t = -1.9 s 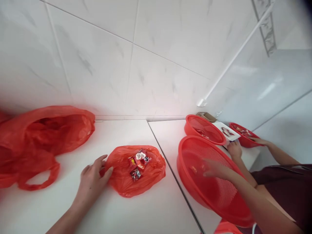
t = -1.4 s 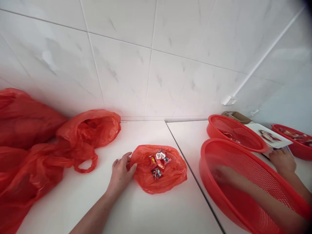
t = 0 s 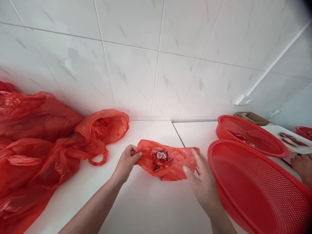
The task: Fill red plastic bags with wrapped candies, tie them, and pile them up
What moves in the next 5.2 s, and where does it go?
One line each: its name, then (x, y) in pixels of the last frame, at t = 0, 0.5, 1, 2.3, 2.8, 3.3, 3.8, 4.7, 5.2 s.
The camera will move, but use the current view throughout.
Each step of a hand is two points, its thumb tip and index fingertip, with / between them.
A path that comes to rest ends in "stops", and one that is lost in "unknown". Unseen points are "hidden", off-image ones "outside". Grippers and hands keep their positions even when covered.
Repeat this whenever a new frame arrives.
red plastic bag: (166, 162) (163, 167) (163, 175) (165, 185) (159, 155) (155, 160) (154, 154) (153, 162) (157, 164)
left hand: (141, 153)/(137, 156) (124, 145)/(121, 138) (140, 169)/(139, 155) (124, 221)/(128, 168) (150, 150)/(152, 153) unknown
right hand: (185, 168)/(190, 151) (210, 154)/(210, 136) (190, 156)/(206, 141) (187, 178)/(183, 160) (162, 153)/(164, 147) (159, 145)/(159, 137) (164, 135)/(162, 134) (156, 140)/(150, 136) (159, 138)/(156, 143)

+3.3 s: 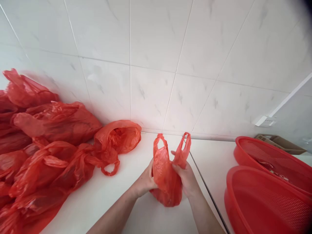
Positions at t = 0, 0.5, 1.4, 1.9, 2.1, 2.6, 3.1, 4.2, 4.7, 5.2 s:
red plastic bag: (167, 178) (168, 171) (167, 181) (171, 183) (168, 184) (166, 183) (170, 186) (165, 189) (104, 177) (24, 161)
right hand: (174, 163)/(172, 154) (179, 153)/(176, 152) (173, 158)/(165, 152) (173, 155)/(170, 160) (173, 161)/(163, 158) (167, 167)/(165, 156) (169, 164)/(168, 165) (179, 158)/(177, 157) unknown

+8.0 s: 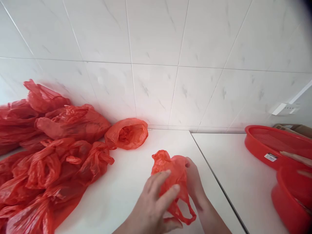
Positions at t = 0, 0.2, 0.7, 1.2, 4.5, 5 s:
red plastic bag: (172, 179) (176, 197) (169, 197) (167, 203) (190, 205) (183, 200)
handful of red wrapped candies: hidden hidden hidden hidden outside (181, 200)
left hand: (166, 199)/(169, 182) (151, 176)/(156, 174) (139, 173)/(138, 169) (160, 192)/(158, 191) (159, 190)/(156, 185) (158, 191)/(156, 190)

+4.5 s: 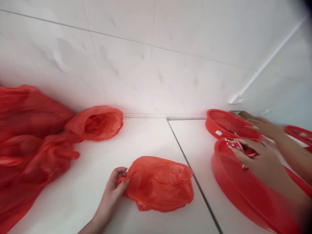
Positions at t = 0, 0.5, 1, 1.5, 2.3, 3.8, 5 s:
red plastic bag: (160, 184) (153, 181) (155, 181) (157, 180) (156, 186) (143, 162) (141, 166)
handful of red wrapped candies: (243, 150) (153, 181) (154, 180) (154, 180) (154, 180) hidden hidden
right hand: (230, 151)/(230, 145) (158, 196)/(149, 178) unknown

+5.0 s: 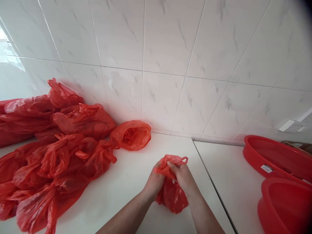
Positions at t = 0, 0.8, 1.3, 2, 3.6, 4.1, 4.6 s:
red plastic bag: (172, 185) (172, 187) (171, 190) (176, 190) hidden (62, 152) (62, 152)
left hand: (171, 167)/(171, 169) (165, 161)/(166, 158) (169, 163)/(174, 162) (158, 201)/(170, 192) unknown
right hand: (166, 163)/(163, 168) (175, 166)/(164, 164) (172, 168)/(170, 166) (184, 163)/(183, 161) unknown

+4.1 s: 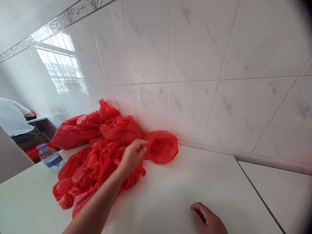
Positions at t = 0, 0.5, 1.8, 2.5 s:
red plastic bag: hidden (158, 147) (191, 205) outside
left hand: (143, 148)/(147, 144) (165, 153)/(164, 148) (153, 174)/(154, 176) (193, 217)/(193, 203)

